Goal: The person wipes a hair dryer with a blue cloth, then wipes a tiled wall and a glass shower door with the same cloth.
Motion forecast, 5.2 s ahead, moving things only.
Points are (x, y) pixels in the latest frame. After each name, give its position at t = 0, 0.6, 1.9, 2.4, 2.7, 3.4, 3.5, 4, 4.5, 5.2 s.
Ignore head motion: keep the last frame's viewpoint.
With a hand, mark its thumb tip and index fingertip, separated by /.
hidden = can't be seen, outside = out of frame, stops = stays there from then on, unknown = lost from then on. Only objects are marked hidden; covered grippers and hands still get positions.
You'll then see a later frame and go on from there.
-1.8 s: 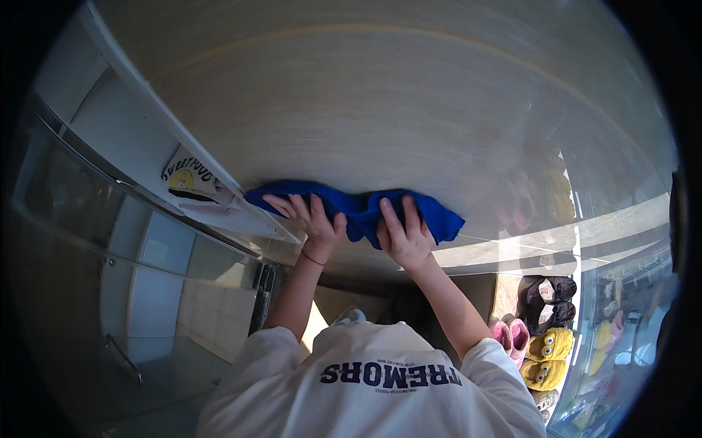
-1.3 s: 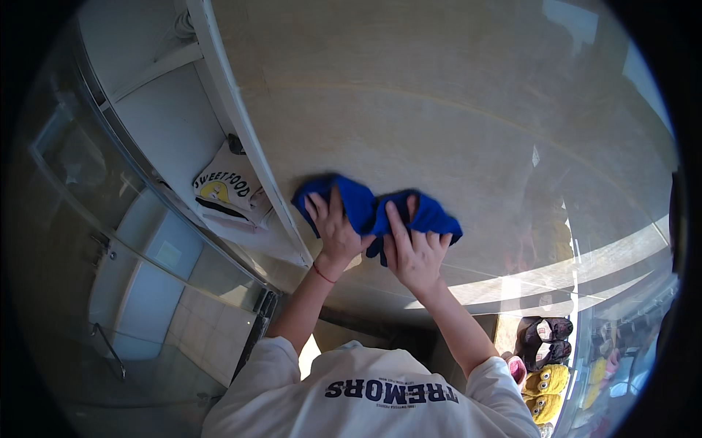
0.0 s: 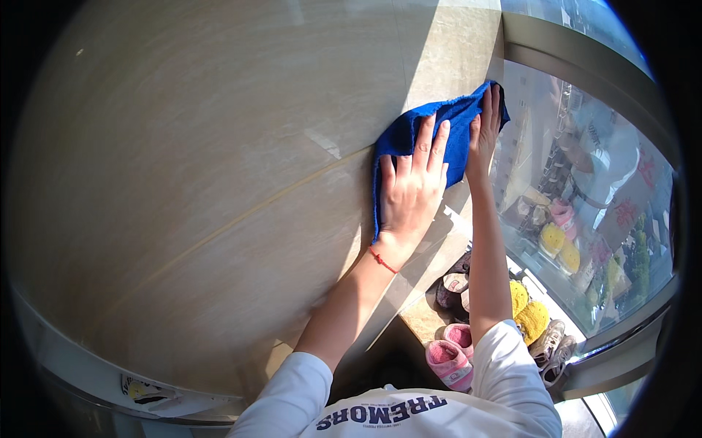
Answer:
blue cloth: (439, 134) (402, 267) (299, 349) (285, 332) (328, 348) (259, 360) (283, 360) (215, 328) (258, 382) outside
left hand: (436, 167)/(438, 126) (388, 294)/(399, 273) (275, 364)/(275, 355) (264, 358)/(259, 347) (303, 368)/(312, 356) (261, 371)/(248, 367) (288, 376)/(278, 369) (226, 344)/(201, 338) (270, 402)/(251, 397) outside
right hand: (474, 114)/(486, 86) (424, 255)/(437, 240) (310, 347)/(318, 335) (296, 323)/(327, 305) (340, 338)/(356, 327) (265, 363)/(262, 359) (285, 368)/(280, 366) (231, 340)/(222, 330) (269, 393)/(255, 386) outside

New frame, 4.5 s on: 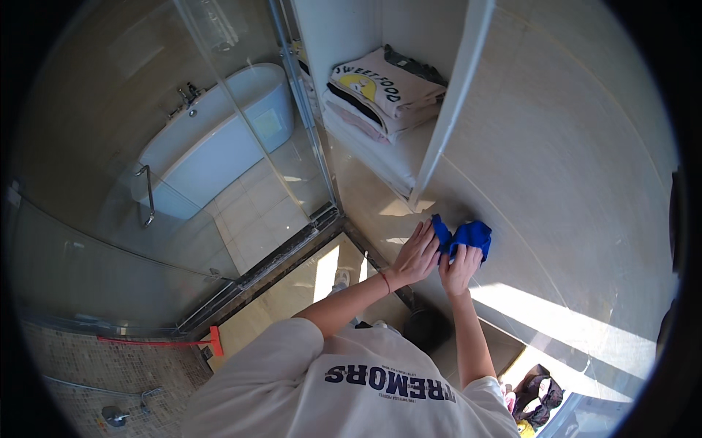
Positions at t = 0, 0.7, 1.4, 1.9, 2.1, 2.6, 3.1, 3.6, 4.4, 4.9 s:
blue cloth: (461, 237) (256, 106) outside (253, 79) (245, 63) (253, 92) (247, 57) (284, 133) (250, 93) (249, 103)
left hand: (437, 254)/(437, 231) (255, 131)/(230, 124) outside (240, 89)/(230, 89) (233, 77)/(228, 82) (227, 99)/(235, 103) (232, 72)/(222, 74) (269, 143)/(260, 141) (232, 103)/(224, 101) (239, 103)/(231, 103)
right hand: (448, 250)/(457, 235) (258, 109)/(265, 93) outside (246, 86)/(259, 77) (237, 66)/(251, 51) (247, 99)/(259, 92) (243, 60)/(258, 48) (284, 141)/(293, 127) (251, 101)/(255, 89) (250, 115)/(248, 104)

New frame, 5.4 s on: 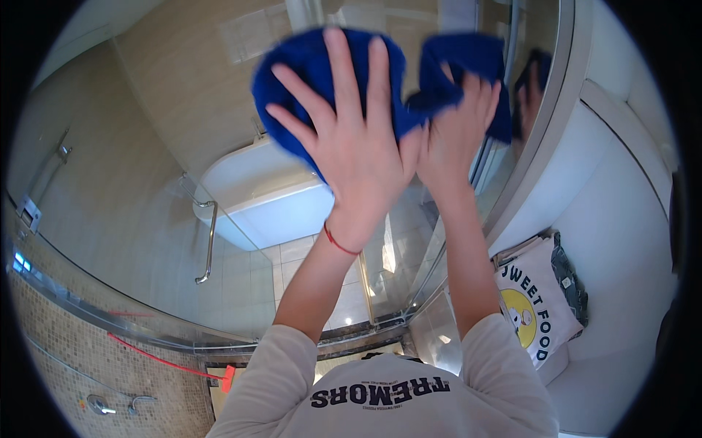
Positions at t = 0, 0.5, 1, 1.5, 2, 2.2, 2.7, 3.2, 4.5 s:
blue cloth: (400, 99) (431, 243) (463, 239) (428, 242) (396, 288) (388, 278) (386, 292) (392, 255) (439, 221)
left hand: (410, 115)/(381, 45) (432, 265)/(428, 223) (460, 263)/(460, 226) (407, 250)/(414, 238) (386, 304)/(385, 293) (380, 291)/(375, 277) (374, 295)/(369, 291) (368, 268)/(365, 261) (440, 244)/(419, 223)
right hand: (409, 108)/(428, 63) (431, 242)/(451, 220) (458, 245)/(465, 228) (444, 237)/(460, 229) (400, 297)/(413, 285) (392, 286)/(399, 277) (384, 309)/(384, 298) (387, 259)/(388, 250) (466, 215)/(496, 197)

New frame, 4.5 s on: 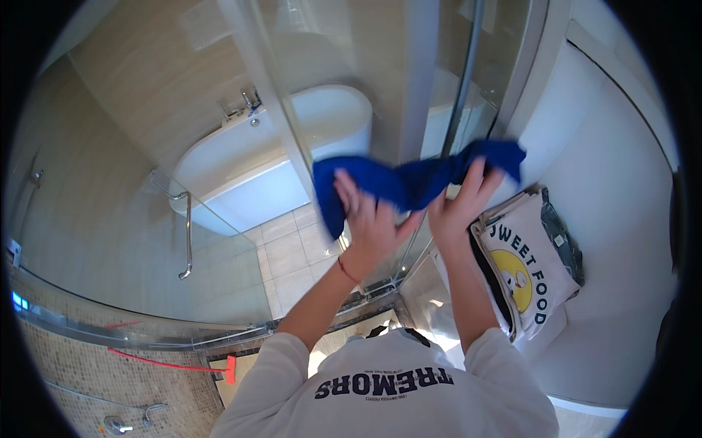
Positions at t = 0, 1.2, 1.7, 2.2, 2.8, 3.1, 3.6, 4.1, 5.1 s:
blue cloth: (411, 183) (374, 258) (361, 209) (348, 214) (341, 258) (310, 301) (169, 318) (50, 276) (97, 295)
left hand: (416, 207)/(389, 187) (371, 265)/(375, 255) (343, 225)/(327, 213) (337, 231)/(329, 217) (342, 264)/(342, 260) (309, 308)/(299, 305) (158, 317)/(155, 317) (55, 274)/(47, 267) (107, 298)/(103, 296)
right hand: (441, 174)/(473, 152) (388, 267)/(394, 251) (344, 234)/(351, 212) (341, 237)/(340, 221) (349, 279)/(345, 266) (324, 291)/(320, 279) (188, 313)/(179, 296) (68, 277)/(56, 265) (98, 290)/(85, 280)

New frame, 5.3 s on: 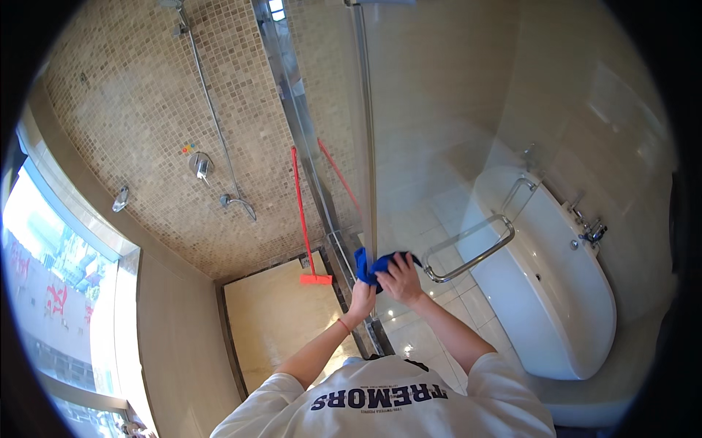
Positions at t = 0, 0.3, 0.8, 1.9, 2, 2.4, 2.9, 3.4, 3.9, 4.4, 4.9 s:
blue cloth: (380, 266) (375, 202) (377, 266) (368, 223) (366, 216) (349, 193) (353, 166) (341, 166) (349, 178) (352, 180) (347, 176)
red long-handled floor squeegee: (303, 217) (303, 217) (303, 217) (303, 217) (303, 217) (303, 217) (303, 217) (303, 217) (310, 211) (296, 190) (300, 191)
left hand: (373, 281)/(376, 268) (373, 224)/(373, 207) (381, 281)/(382, 266) (377, 220)/(364, 206) (374, 213)/(361, 201) (367, 199)/(361, 195) (356, 182)/(347, 154) (318, 163)/(318, 158) (312, 179)/(307, 177) (295, 166)/(290, 166) (297, 175)/(290, 180)
right hand: (380, 283)/(374, 272) (371, 228)/(368, 207) (375, 285)/(377, 274) (369, 238)/(373, 229) (374, 230)/(383, 216) (351, 219)/(352, 212) (346, 216)/(360, 209) (346, 169)/(346, 160) (355, 178)/(353, 170) (355, 181)/(353, 172) (351, 176)/(348, 168)

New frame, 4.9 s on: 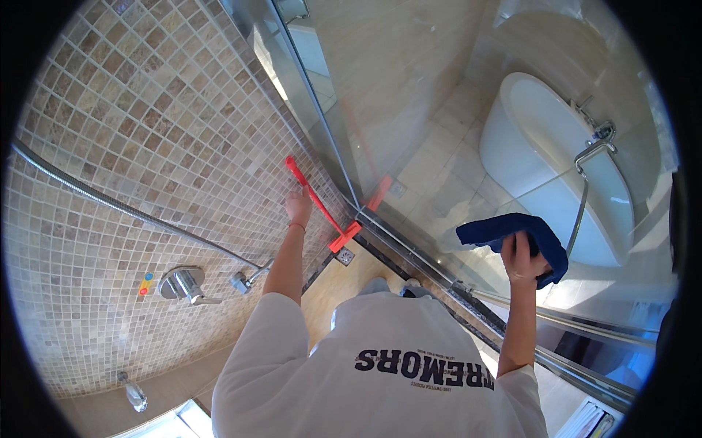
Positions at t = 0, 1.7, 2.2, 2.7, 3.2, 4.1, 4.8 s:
blue cloth: (516, 237) (601, 243) (654, 177) (538, 237) (579, 180) (454, 174) outside
red long-handled floor squeegee: (316, 200) (334, 205) stops
left hand: (307, 186)/(298, 195) (584, 181)/(575, 154) unknown
right hand: (513, 230)/(516, 224) (616, 242)/(640, 250) (637, 229)/(672, 217) (541, 256)/(552, 251) (586, 213)/(618, 175) (475, 210)/(474, 193) (459, 54)/outside

